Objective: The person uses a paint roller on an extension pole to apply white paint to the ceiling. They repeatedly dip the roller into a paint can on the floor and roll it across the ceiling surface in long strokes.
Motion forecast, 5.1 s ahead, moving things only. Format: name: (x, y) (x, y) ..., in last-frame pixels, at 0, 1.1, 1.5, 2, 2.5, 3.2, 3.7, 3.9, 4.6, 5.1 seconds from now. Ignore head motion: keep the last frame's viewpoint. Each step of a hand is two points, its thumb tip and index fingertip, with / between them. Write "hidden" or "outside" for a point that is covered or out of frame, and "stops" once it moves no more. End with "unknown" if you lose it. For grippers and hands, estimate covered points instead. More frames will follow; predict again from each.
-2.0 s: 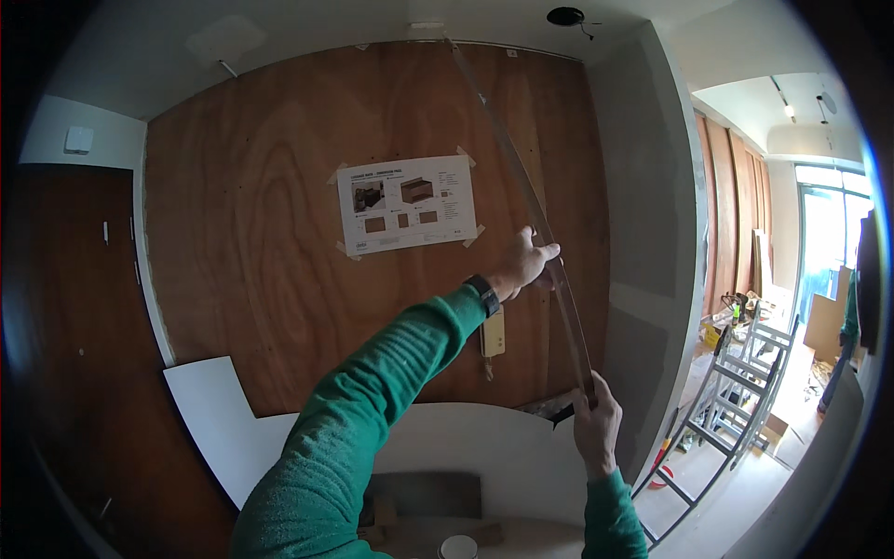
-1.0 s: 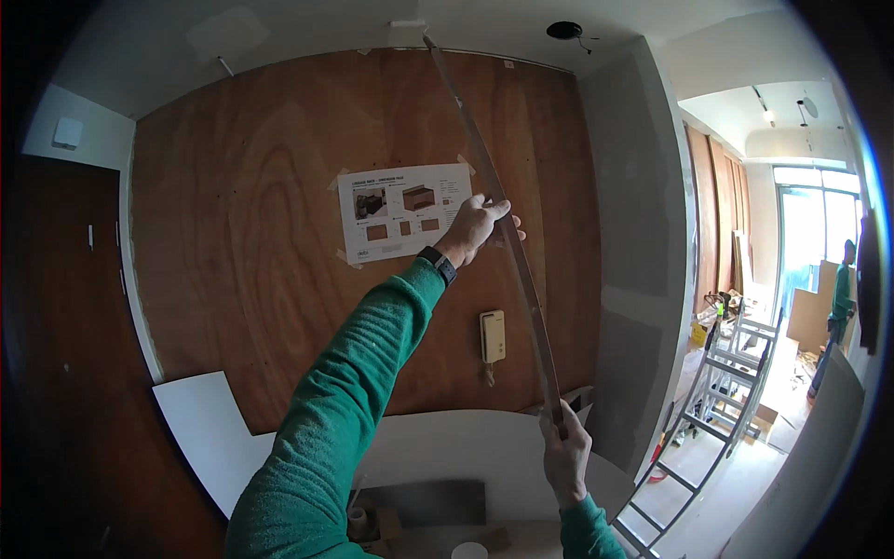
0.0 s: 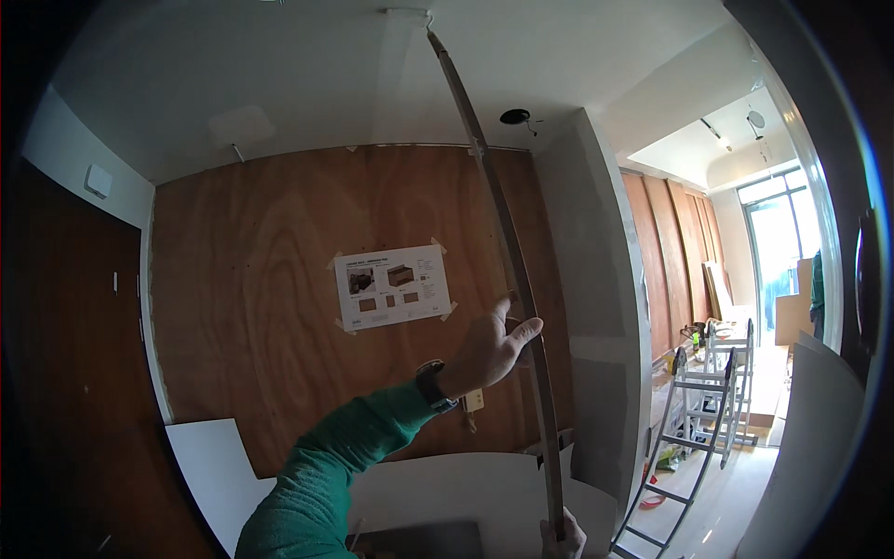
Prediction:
paint roller on wooden extension pole: (518, 268) (497, 277) (471, 299) (457, 292) (476, 282) (549, 274) (590, 268) (585, 268) (510, 298) (479, 287)
left hand: (537, 319)/(527, 302) (508, 297)/(505, 292) (486, 316)/(487, 314) (465, 297)/(465, 299) (483, 289)/(482, 286) (572, 320)/(540, 295) (610, 338)/(578, 294) (603, 330)/(577, 295) (532, 339)/(526, 328) (488, 292)/(484, 294)
right hand: (547, 522)/(558, 505) (548, 495)/(558, 476) (514, 436)/(521, 421) (495, 398)/(501, 386) (526, 456)/(532, 440) (581, 508)/(591, 492) (598, 521)/(607, 505) (599, 518)/(611, 500) (556, 463)/(563, 448) (520, 392)/(526, 380)

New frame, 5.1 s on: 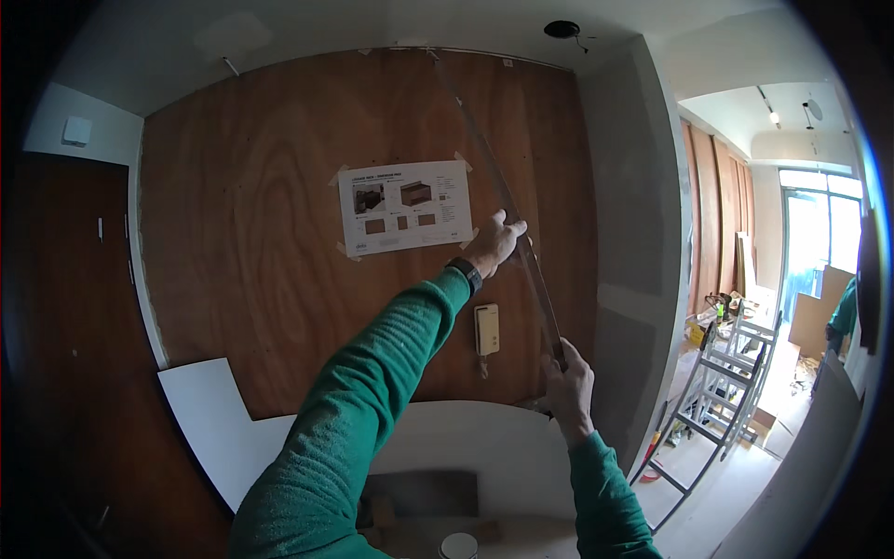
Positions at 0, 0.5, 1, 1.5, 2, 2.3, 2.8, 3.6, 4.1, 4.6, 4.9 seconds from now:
paint roller on wooden extension pole: (513, 217) (531, 229) (547, 238) (508, 226) (479, 217) (489, 229) (527, 227) (607, 215) (654, 215) (704, 221) (701, 217)
left hand: (523, 224)/(518, 226) (529, 239)/(523, 238) (557, 254)/(547, 239) (510, 219)/(513, 221) (479, 208)/(483, 215) (495, 229)/(497, 235) (542, 301)/(532, 281) (631, 396)/(613, 342) (674, 363)/(645, 299) (717, 331)/(700, 286) (716, 313)/(697, 276)
right hand: (551, 359)/(560, 343) (560, 382)/(566, 364) (572, 459)/(582, 438) (547, 406)/(556, 383) (514, 368)/(522, 346) (524, 424)/(535, 399) (538, 498)/(554, 475) (555, 538)/(577, 518) (586, 528)/(600, 511) (634, 504)/(646, 488) (647, 490)/(658, 475)

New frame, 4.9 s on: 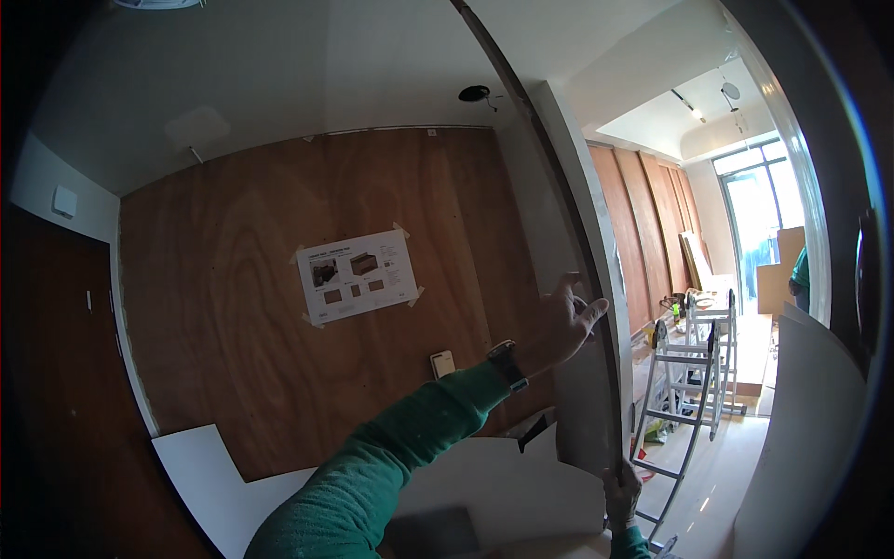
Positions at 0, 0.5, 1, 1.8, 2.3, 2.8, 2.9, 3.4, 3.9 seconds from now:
paint roller on wooden extension pole: (581, 235) (529, 252) (490, 271) (464, 270) (497, 261) (533, 245) (540, 245) (581, 227) (546, 231)
left hand: (601, 305)/(582, 282) (548, 294)/(530, 283) (508, 304)/(491, 297) (473, 276)/(466, 277) (505, 273)/(497, 273) (554, 280)/(545, 280) (563, 283)/(552, 281) (606, 293)/(590, 283) (577, 304)/(552, 270)
right hand: (606, 471)/(614, 456) (579, 461)/(588, 446) (541, 424)/(547, 409) (509, 372)/(514, 360) (554, 419)/(559, 402) (587, 449)/(591, 432) (591, 454)/(596, 437) (608, 467)/(614, 453) (588, 487)/(596, 469)

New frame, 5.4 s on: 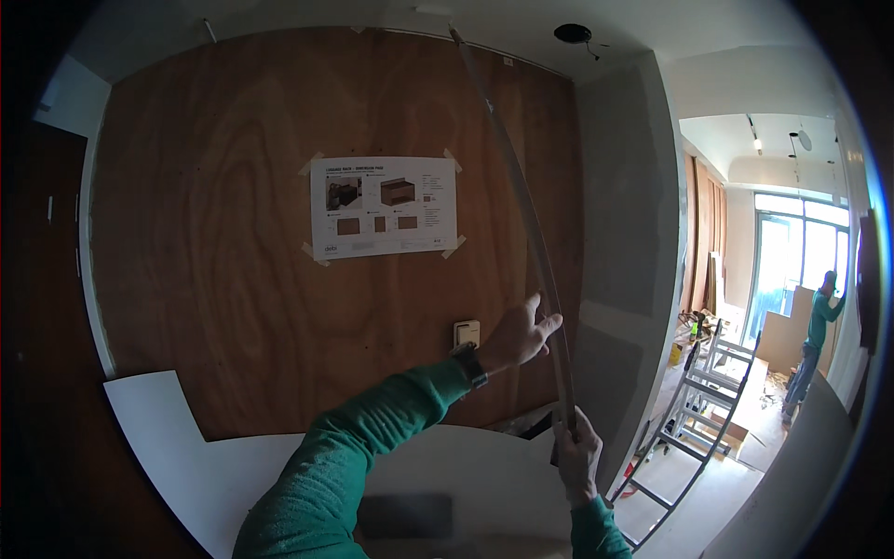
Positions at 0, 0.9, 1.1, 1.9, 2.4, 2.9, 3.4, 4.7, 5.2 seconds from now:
paint roller on wooden extension pole: (539, 245) (497, 318) (488, 379) outside outside outside outside outside outside
left hand: (563, 317)/(540, 300) (499, 300)/(507, 303) (483, 343)/(493, 349) outside outside outside outside outside outside
right hand: (560, 428)/(568, 409) (507, 556)/(518, 552) outside unknown

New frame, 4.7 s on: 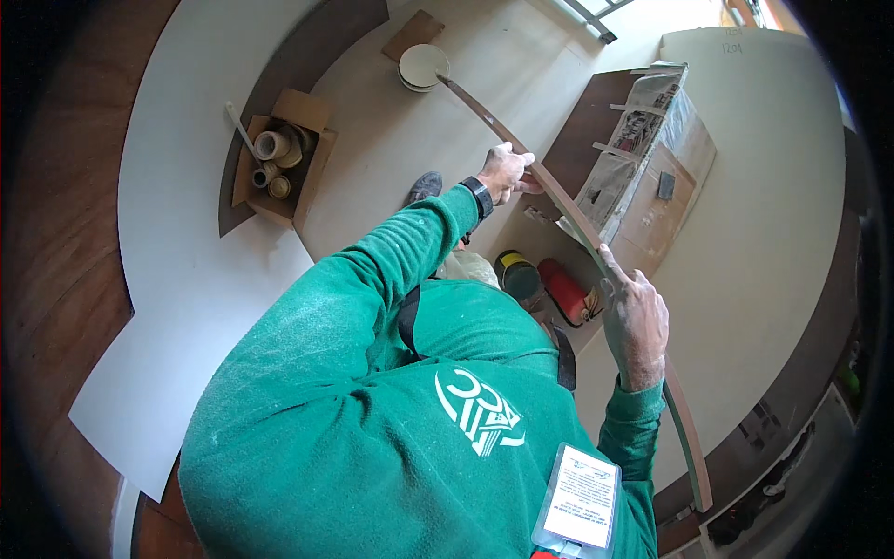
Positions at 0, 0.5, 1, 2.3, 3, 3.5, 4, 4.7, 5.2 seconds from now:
paint roller on wooden extension pole: (559, 198) (557, 206) (545, 237) (526, 260) (519, 258) (526, 267) (621, 180) hidden hidden
left hand: (530, 155)/(529, 158) (531, 166)/(528, 165) (526, 183)/(526, 189) (522, 216)/(519, 219) (526, 240)/(518, 239) (551, 273)/(546, 262) (672, 303)/(684, 275) unknown
right hand: (615, 284)/(607, 248) (611, 294)/(607, 259) (597, 365)/(599, 340) (555, 374)/(556, 362) (539, 371)/(540, 371) (519, 360)/(520, 356) (552, 291)/(556, 283) (640, 264)/(644, 248) (759, 278)/(771, 241)

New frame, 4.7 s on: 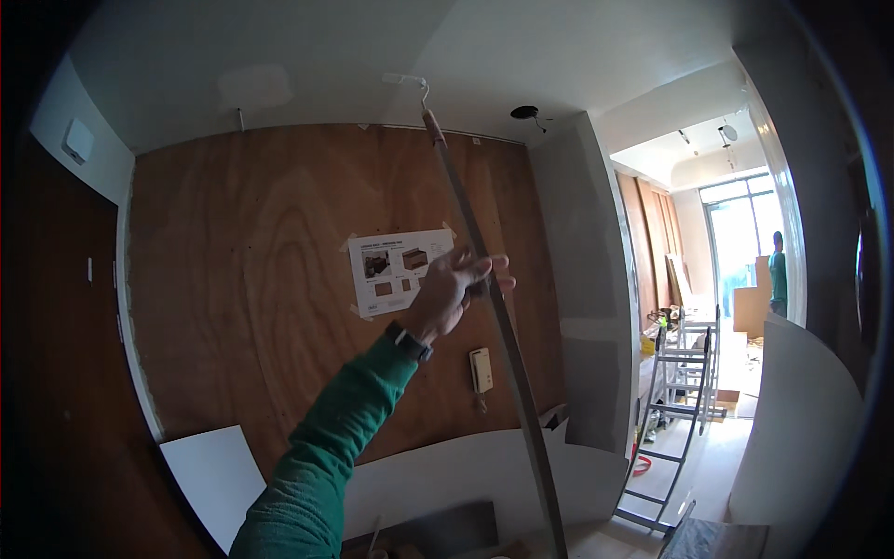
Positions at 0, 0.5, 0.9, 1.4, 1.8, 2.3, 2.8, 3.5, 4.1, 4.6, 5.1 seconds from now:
paint roller on wooden extension pole: (500, 307) (596, 264) (612, 260) (549, 283) (504, 275) (503, 271) (551, 265) (626, 250) (631, 253) (577, 275) (509, 294)
left hand: (484, 258)/(493, 253) (569, 187)/(568, 190) (582, 187)/(582, 191) (566, 293)/(560, 290) (506, 270)/(503, 270) (503, 260)/(500, 262) (548, 250)/(542, 251) (656, 291)/(627, 272) (672, 304)/(636, 277) (597, 298)/(570, 286) (517, 310)/(516, 309)
right hand: outside (644, 539)/(652, 517) (669, 496)/(673, 472) (612, 441)/(616, 416) (559, 383)/(561, 365) (557, 362)/(558, 347) (618, 425)/(619, 406) (661, 489)/(666, 468) (660, 518)/(669, 495) (636, 498)/(642, 472) (563, 444)/(567, 413)

